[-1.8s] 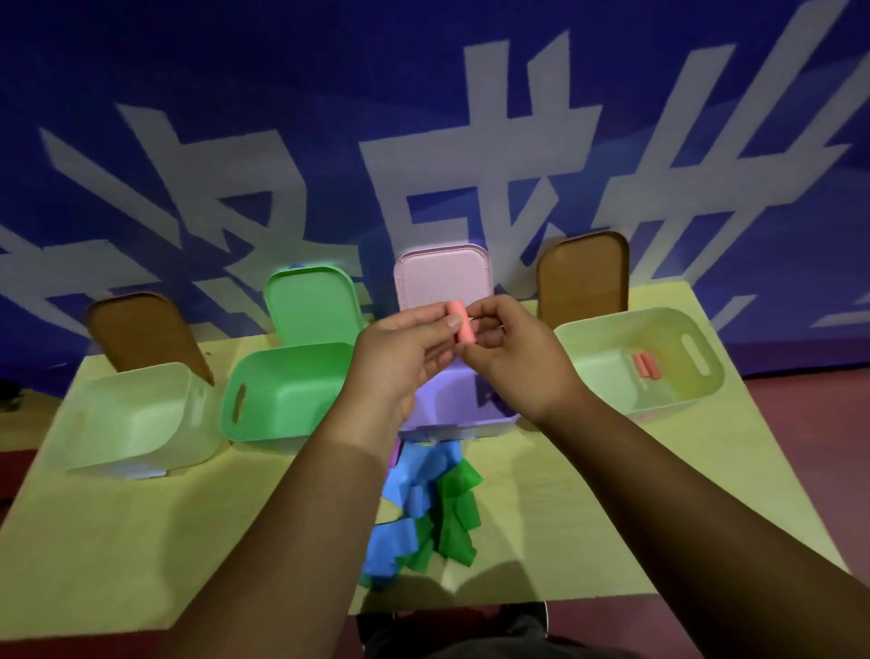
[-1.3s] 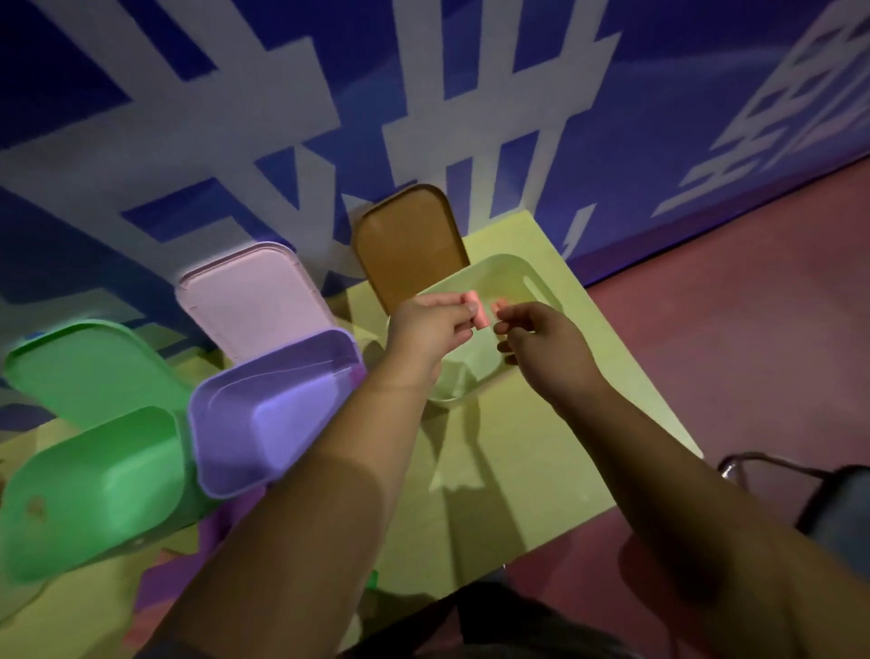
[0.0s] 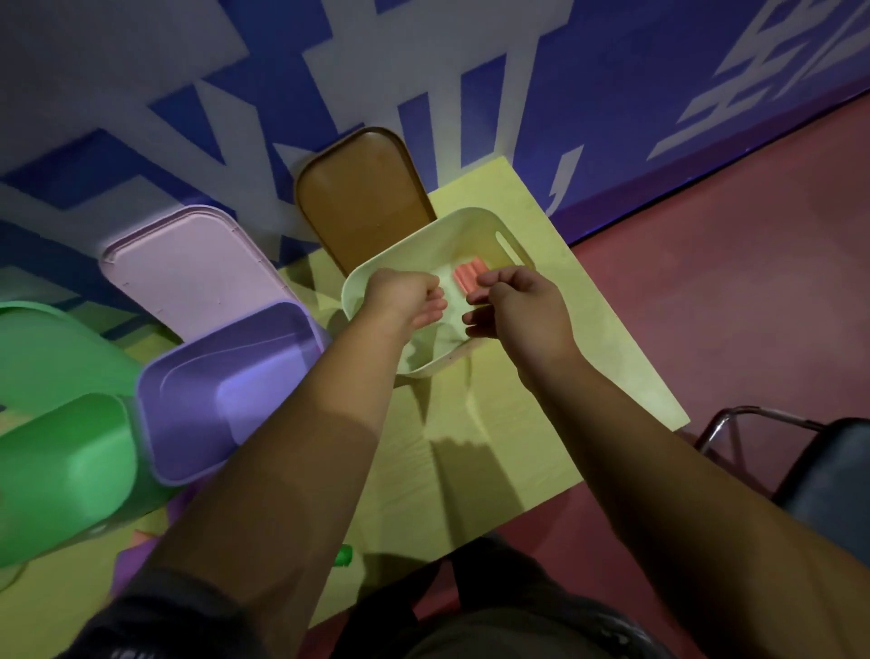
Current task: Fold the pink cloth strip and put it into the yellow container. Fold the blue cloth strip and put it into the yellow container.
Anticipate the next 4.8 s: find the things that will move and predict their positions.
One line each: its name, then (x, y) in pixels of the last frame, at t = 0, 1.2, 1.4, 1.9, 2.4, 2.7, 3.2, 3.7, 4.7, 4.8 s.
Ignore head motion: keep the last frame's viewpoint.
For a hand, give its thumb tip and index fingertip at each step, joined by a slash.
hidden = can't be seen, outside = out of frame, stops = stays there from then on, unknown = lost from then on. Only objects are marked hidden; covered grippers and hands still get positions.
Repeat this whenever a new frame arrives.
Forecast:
blue cloth strip: hidden (203, 583) (180, 591) outside outside outside outside hidden hidden hidden
left hand: (433, 288)/(433, 292) (266, 558)/(262, 519) (243, 546)/(239, 530) (80, 520)/(79, 514) outside outside outside outside outside outside
right hand: (498, 297)/(481, 288) (274, 534)/(263, 509) (258, 528)/(238, 521) (108, 514)/(93, 498) outside outside outside outside outside outside

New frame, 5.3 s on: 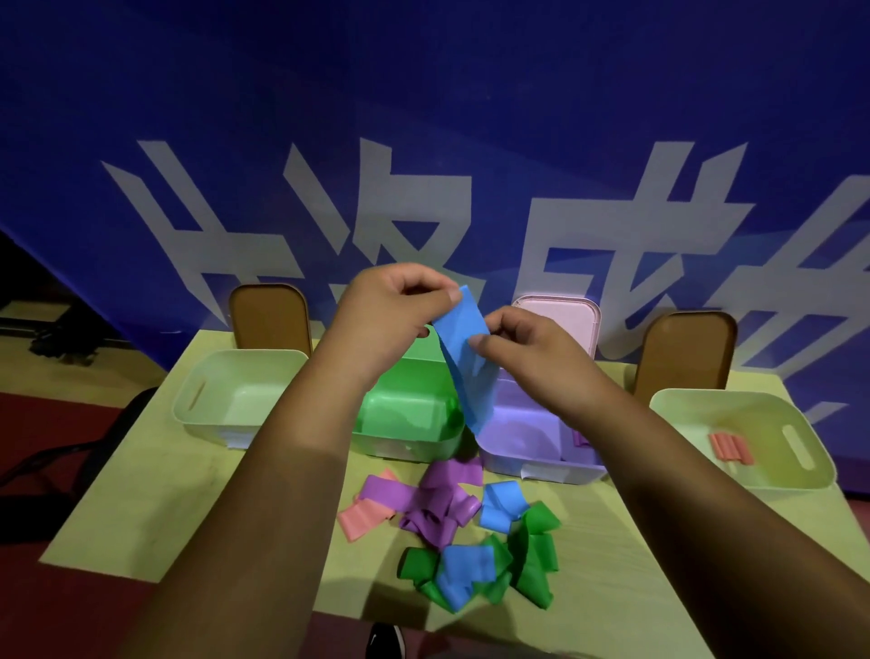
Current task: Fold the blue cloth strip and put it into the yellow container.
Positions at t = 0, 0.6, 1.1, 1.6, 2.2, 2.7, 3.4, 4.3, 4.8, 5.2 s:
blue cloth strip: (469, 356) (458, 349) (455, 342) (439, 327) (439, 339) (426, 355) (423, 343) (412, 331) (409, 338) (422, 335)
left hand: (452, 292)/(456, 289) (456, 270)/(459, 259) (424, 265)/(432, 258) (404, 246)/(418, 242) (413, 228)/(418, 243) (404, 250)/(408, 251) (402, 277)/(403, 244) (399, 276)/(396, 250) stops
right hand: (474, 340)/(481, 347) (469, 305)/(458, 313) (463, 287)/(452, 288) (464, 251)/(452, 252) (459, 245)/(449, 249) (436, 247)/(430, 265) (437, 260)/(422, 258) (422, 262)/(422, 259) (422, 273)/(418, 261) (428, 271)/(420, 264)

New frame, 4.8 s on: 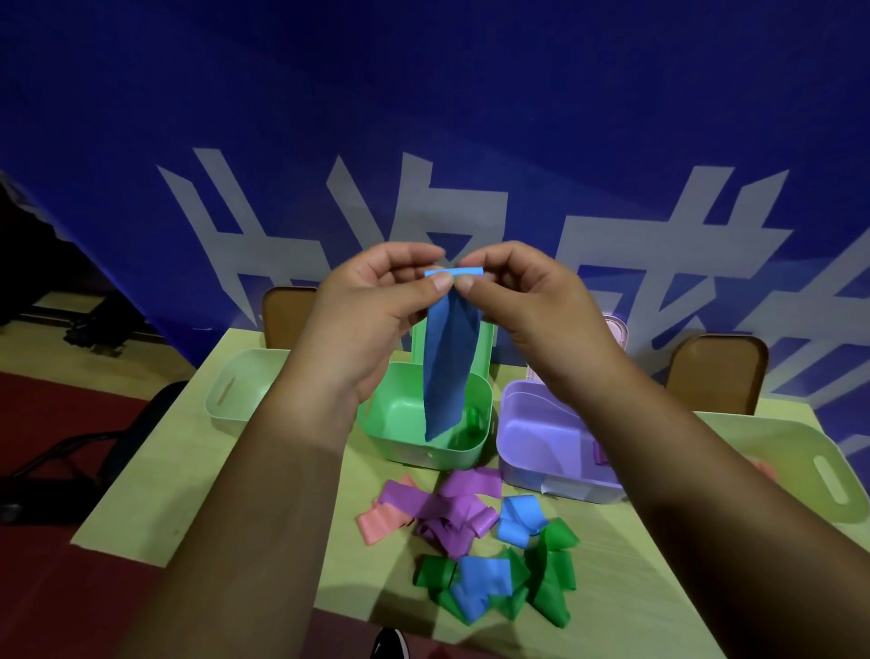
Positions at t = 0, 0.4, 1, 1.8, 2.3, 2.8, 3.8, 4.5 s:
blue cloth strip: (451, 347) (464, 344) (474, 349) (505, 331) (531, 351) (502, 334) (472, 340) (474, 328)
left hand: (440, 286)/(439, 259) (441, 288)/(438, 260) (459, 275)/(452, 258) (497, 268)/(484, 249) (523, 290)/(520, 284) (505, 264)/(514, 278) (469, 266)/(474, 265) (462, 268)/(463, 245)
right hand: (467, 285)/(464, 274) (473, 283)/(465, 276) (486, 283)/(481, 274) (532, 274)/(524, 266) (551, 276)/(546, 265) (541, 272)/(534, 259) (500, 279)/(495, 270) (502, 266)/(487, 258)

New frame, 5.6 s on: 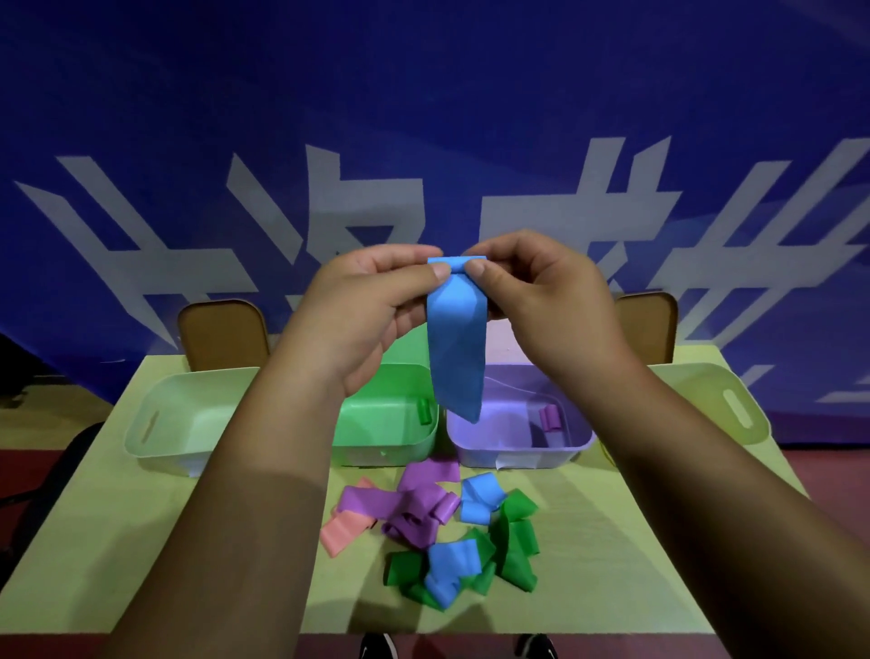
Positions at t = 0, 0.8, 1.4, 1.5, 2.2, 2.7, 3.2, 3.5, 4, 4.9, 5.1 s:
blue cloth strip: (457, 333) (492, 334) (487, 325) (489, 328) (480, 329) (461, 326) (459, 315) (439, 336) (435, 346) (435, 339) (433, 335)
left hand: (435, 272)/(439, 261) (478, 281)/(481, 270) (474, 282)/(471, 254) (472, 281)/(469, 258) (465, 292)/(457, 256) (453, 295)/(450, 250) (446, 288)/(435, 257) (420, 296)/(417, 267) (410, 315)/(403, 280) (411, 316)/(410, 289) (407, 304)/(408, 283)
right hand: (477, 265)/(471, 262) (511, 270)/(507, 260) (505, 271)/(500, 259) (502, 273)/(498, 258) (495, 268)/(487, 260) (490, 274)/(472, 266) (475, 280)/(466, 253) (457, 298)/(451, 263) (446, 307)/(436, 283) (468, 283)/(447, 282) (471, 271)/(447, 280)

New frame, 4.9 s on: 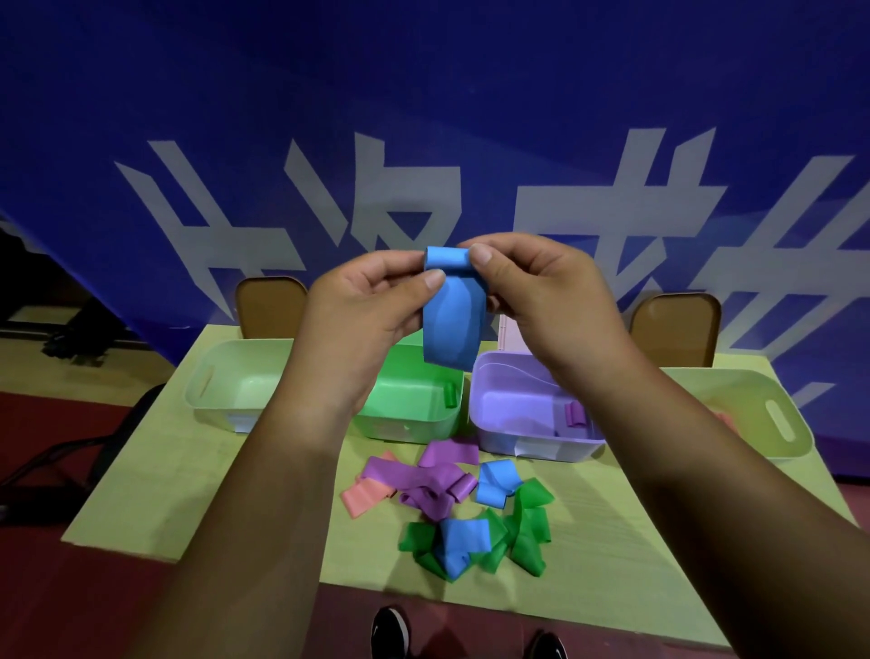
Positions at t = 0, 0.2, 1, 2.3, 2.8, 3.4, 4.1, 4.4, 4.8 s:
blue cloth strip: (453, 306) (451, 303) (435, 275) (414, 290) (414, 286) (412, 293) (404, 292) (404, 294) (412, 300)
left hand: (432, 282)/(433, 258) (429, 272)/(432, 253) (414, 252)/(407, 234) (396, 263)/(393, 249) (393, 264)/(391, 241) (399, 281)/(397, 262) (383, 282)/(382, 256) (379, 291)/(380, 263) (393, 299)/(396, 268)
right hand: (486, 255)/(467, 255) (490, 244)/(469, 253) (469, 225)/(445, 244) (433, 259)/(428, 243) (432, 253)/(421, 251) (424, 268)/(419, 247) (412, 264)/(413, 250) (405, 274)/(404, 258) (421, 280)/(420, 268)

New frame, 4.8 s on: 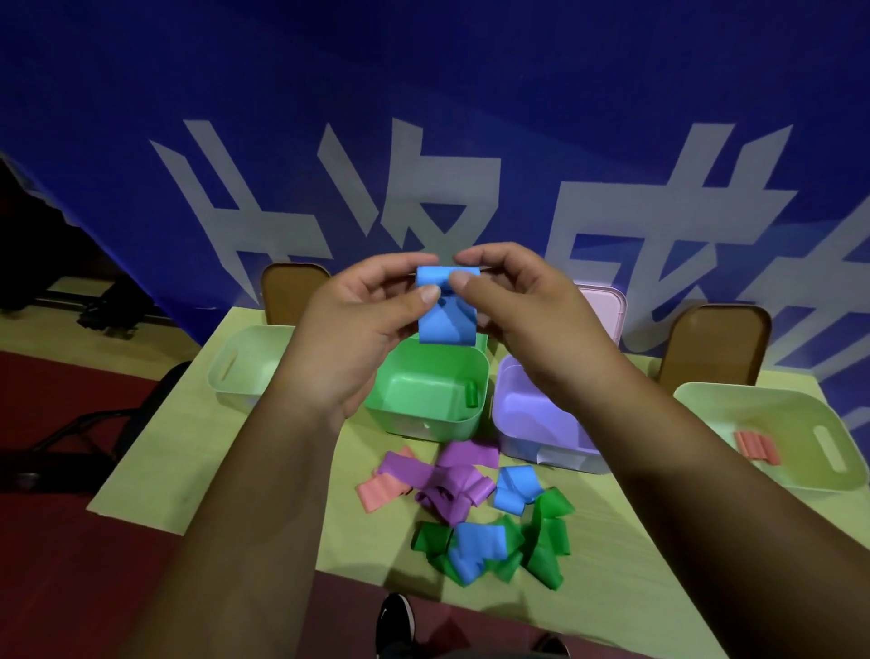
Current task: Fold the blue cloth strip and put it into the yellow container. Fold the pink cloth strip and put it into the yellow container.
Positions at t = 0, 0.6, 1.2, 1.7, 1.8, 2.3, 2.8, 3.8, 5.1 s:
blue cloth strip: (447, 300) (451, 280) (449, 297) (378, 334) (361, 335) (305, 343) (334, 374) (313, 360) hidden
loose pink cloth strip: (381, 488) (381, 488) (381, 488) (381, 488) (381, 488) (381, 488) (381, 488) (381, 488) (395, 416)
left hand: (428, 299)/(432, 266) (434, 283)/(438, 267) (442, 315)/(442, 299) (378, 337)/(372, 324) (360, 336)/(355, 328) (305, 341)/(301, 336) (331, 364)/(326, 371) (314, 370)/(322, 368) (381, 398)/(386, 396)
right hand: (460, 280)/(458, 267) (463, 290)/(465, 267) (452, 318)/(469, 284) (368, 354)/(388, 333) (351, 355)/(368, 337) (317, 356)/(319, 352) (327, 352)/(323, 355) (357, 397)/(353, 400) (406, 394)/(394, 428)

